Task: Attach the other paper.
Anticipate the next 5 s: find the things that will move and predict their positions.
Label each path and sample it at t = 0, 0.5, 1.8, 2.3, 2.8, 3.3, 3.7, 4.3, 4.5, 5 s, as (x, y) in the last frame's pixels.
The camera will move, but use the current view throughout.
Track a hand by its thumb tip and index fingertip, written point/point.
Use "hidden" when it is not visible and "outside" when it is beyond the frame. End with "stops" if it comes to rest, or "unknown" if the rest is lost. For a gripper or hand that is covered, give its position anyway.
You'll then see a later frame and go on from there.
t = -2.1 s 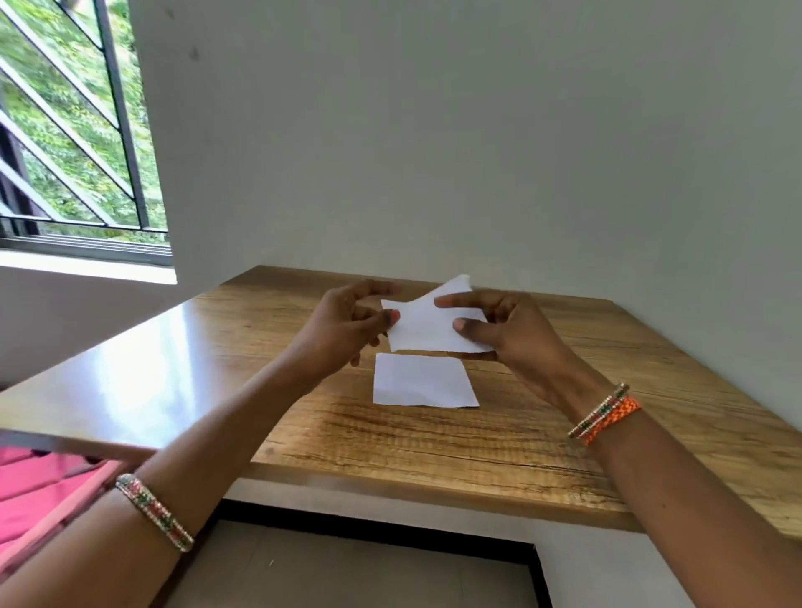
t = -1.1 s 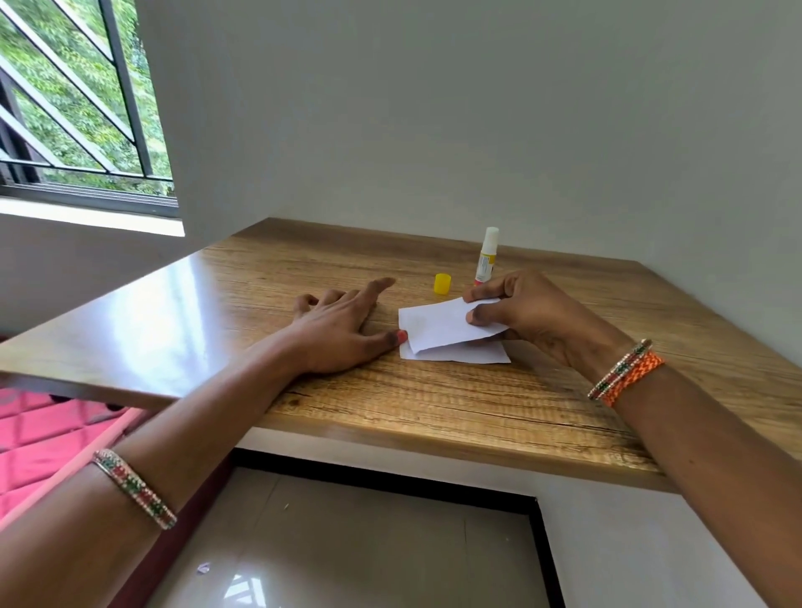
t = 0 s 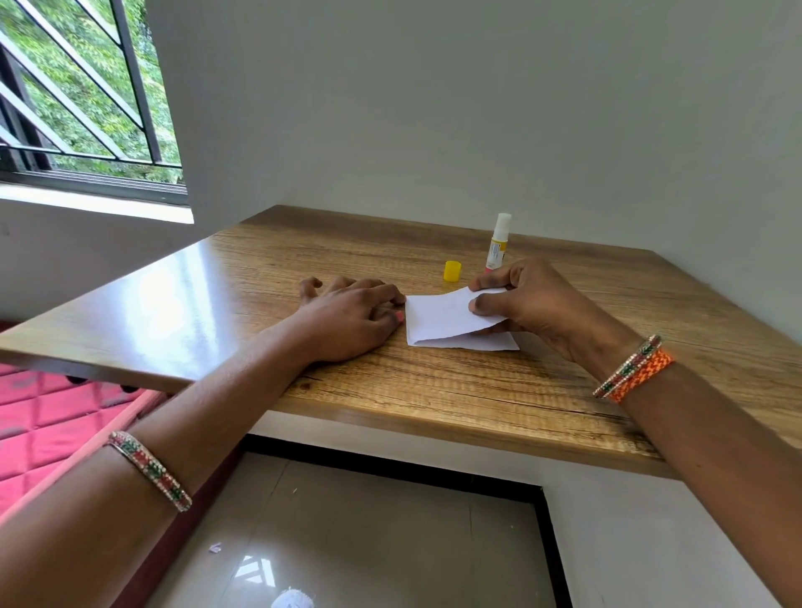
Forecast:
white paper square: (454, 315) (453, 314) (451, 317) (451, 317) (452, 319) (455, 322) (480, 308) (450, 321) (450, 322) (462, 325)
left hand: (401, 305)/(411, 296) (401, 305)/(409, 295) (420, 314)/(418, 290) (431, 326)/(417, 298) stops
right hand: (468, 306)/(465, 286) (465, 309)/(464, 287) (462, 306)/(462, 281) (463, 307)/(460, 278) (465, 319)/(467, 283) (469, 292)/(496, 281) (409, 316)/(419, 292) (456, 316)/(468, 294) (458, 316)/(481, 294) (492, 364)/(495, 328)

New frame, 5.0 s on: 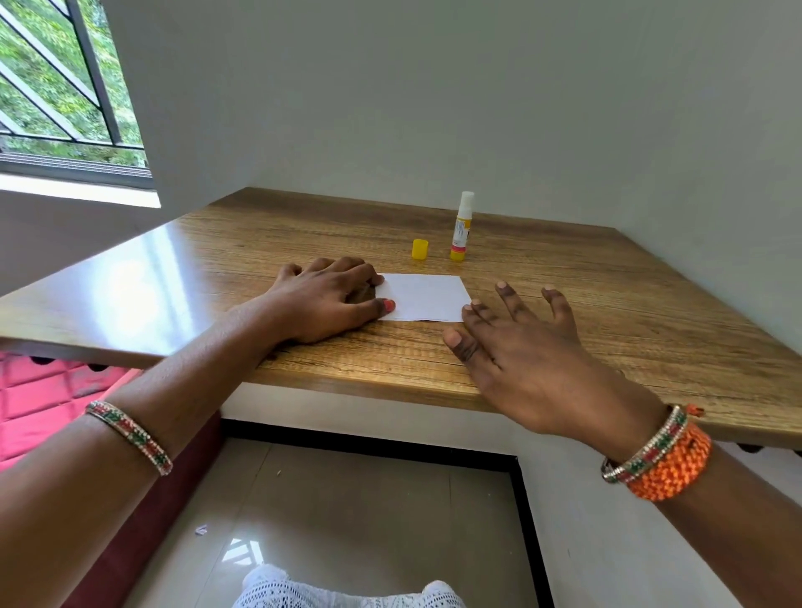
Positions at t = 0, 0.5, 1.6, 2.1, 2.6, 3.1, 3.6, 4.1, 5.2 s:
white paper square: (422, 297) (423, 300) (428, 299) (401, 266) (408, 249) (395, 236) (402, 228) (408, 229) (417, 247)
white paper square: hidden hidden hidden hidden hidden (448, 213) (403, 226) hidden hidden
left hand: (391, 301)/(387, 281) (387, 298)/(369, 260) (401, 274)/(392, 262) (378, 218)/(378, 222) (381, 225)/(382, 243) (371, 226)/(371, 228) (368, 223)/(373, 227) (379, 229)/(381, 229) (373, 211)/(382, 217)
right hand: (447, 331)/(456, 300) (392, 298)/(420, 275) (400, 290)/(422, 276) (415, 223)/(420, 233) (431, 215)/(433, 214) (412, 222)/(418, 229) (426, 202)/(425, 217) (432, 189)/(440, 227) (446, 187)/(441, 195)

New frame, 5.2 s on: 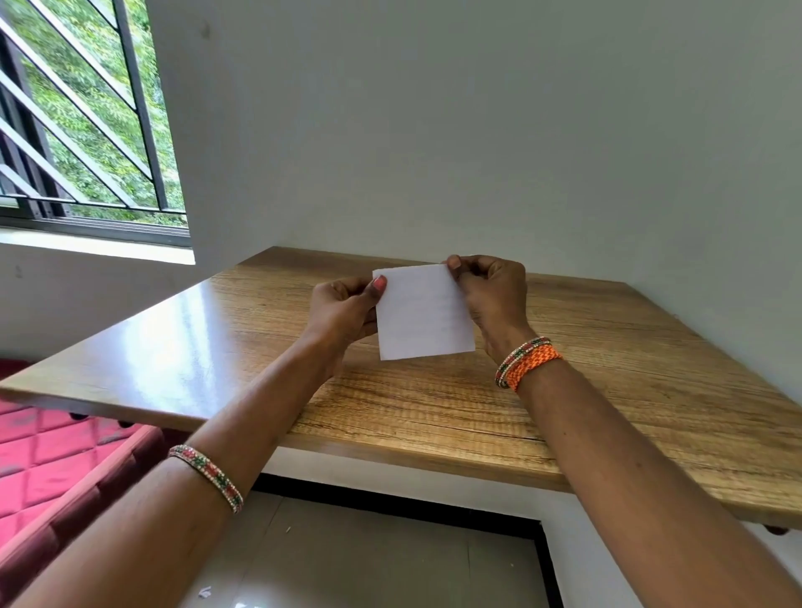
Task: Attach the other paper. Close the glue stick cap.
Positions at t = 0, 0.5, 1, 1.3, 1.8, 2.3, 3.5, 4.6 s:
white paper square: (424, 311) (412, 307) (386, 289) (415, 274) (399, 265) (406, 255) (554, 314) (586, 311)
glue stick: (474, 267) (474, 267) (474, 267) (474, 267) (474, 267) (474, 267) (474, 267) (482, 228)
left hand: (383, 277)/(391, 283) (369, 274)/(381, 281) (342, 264)/(355, 269) (384, 277)/(391, 290) (372, 286)/(372, 288) (378, 281)/(380, 282) (497, 266)/(458, 274) (477, 233)/(479, 241)
right hand: (451, 254)/(447, 261) (438, 264)/(430, 276) (430, 281)/(426, 291) (456, 271)/(447, 285) (438, 289)/(436, 279) (406, 287)/(414, 286) (583, 301)/(617, 291) (494, 249)/(486, 260)

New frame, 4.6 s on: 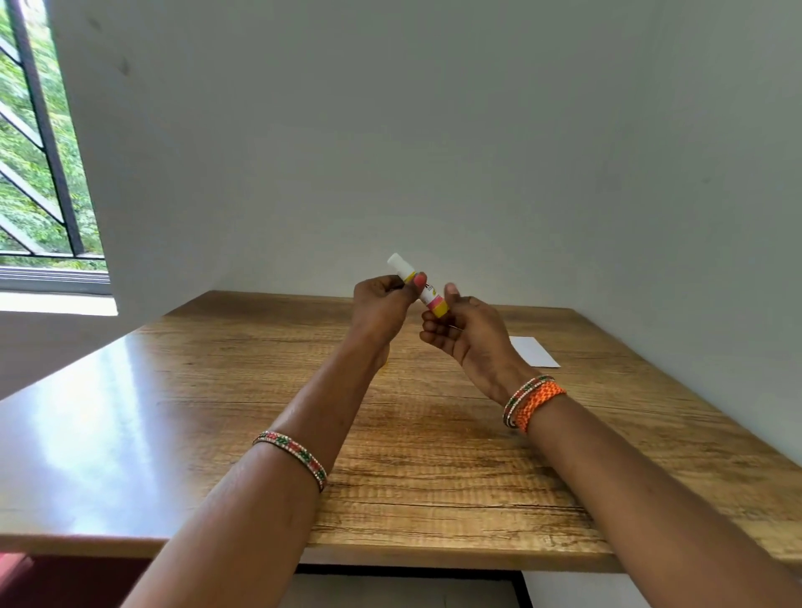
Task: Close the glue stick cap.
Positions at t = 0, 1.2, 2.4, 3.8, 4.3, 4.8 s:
glue stick: (419, 285) (435, 278) (432, 270) (430, 278) (423, 277) (418, 274)
left hand: (423, 274)/(426, 281) (433, 270)/(439, 269) (432, 260)/(431, 268) (428, 263)/(426, 268) stops
right hand: (442, 290)/(434, 301) (454, 285)/(444, 293) (441, 290)/(452, 287) (456, 278)/(455, 283) (431, 297)/(443, 292) (435, 286)/(446, 290)

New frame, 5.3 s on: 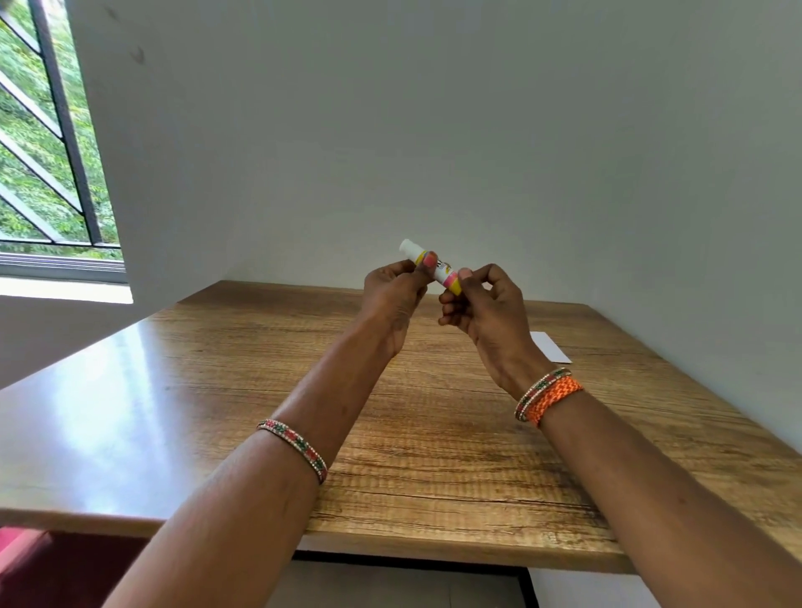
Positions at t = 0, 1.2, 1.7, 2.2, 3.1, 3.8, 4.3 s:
white paper square: (549, 347) (549, 347) (549, 347) (549, 347) (549, 347) (549, 347) (471, 332)
glue stick: (432, 267) (358, 289) (373, 300) (378, 304) (376, 305) (418, 312) (409, 318)
yellow glue stick cap: hidden (414, 312) (433, 288) (419, 297) (403, 304) (432, 298) (409, 298)
left hand: (436, 258)/(442, 265) (372, 292)/(367, 286) (379, 307)/(385, 298) (382, 311)/(390, 299) (384, 309)/(391, 301) (433, 313)/(420, 315) (429, 327)/(405, 306)
right hand: (461, 269)/(461, 282) (402, 319)/(415, 312) (434, 293)/(429, 277) (424, 298)/(416, 282) (413, 311)/(413, 297) (458, 290)/(479, 292) (438, 343)/(459, 340)

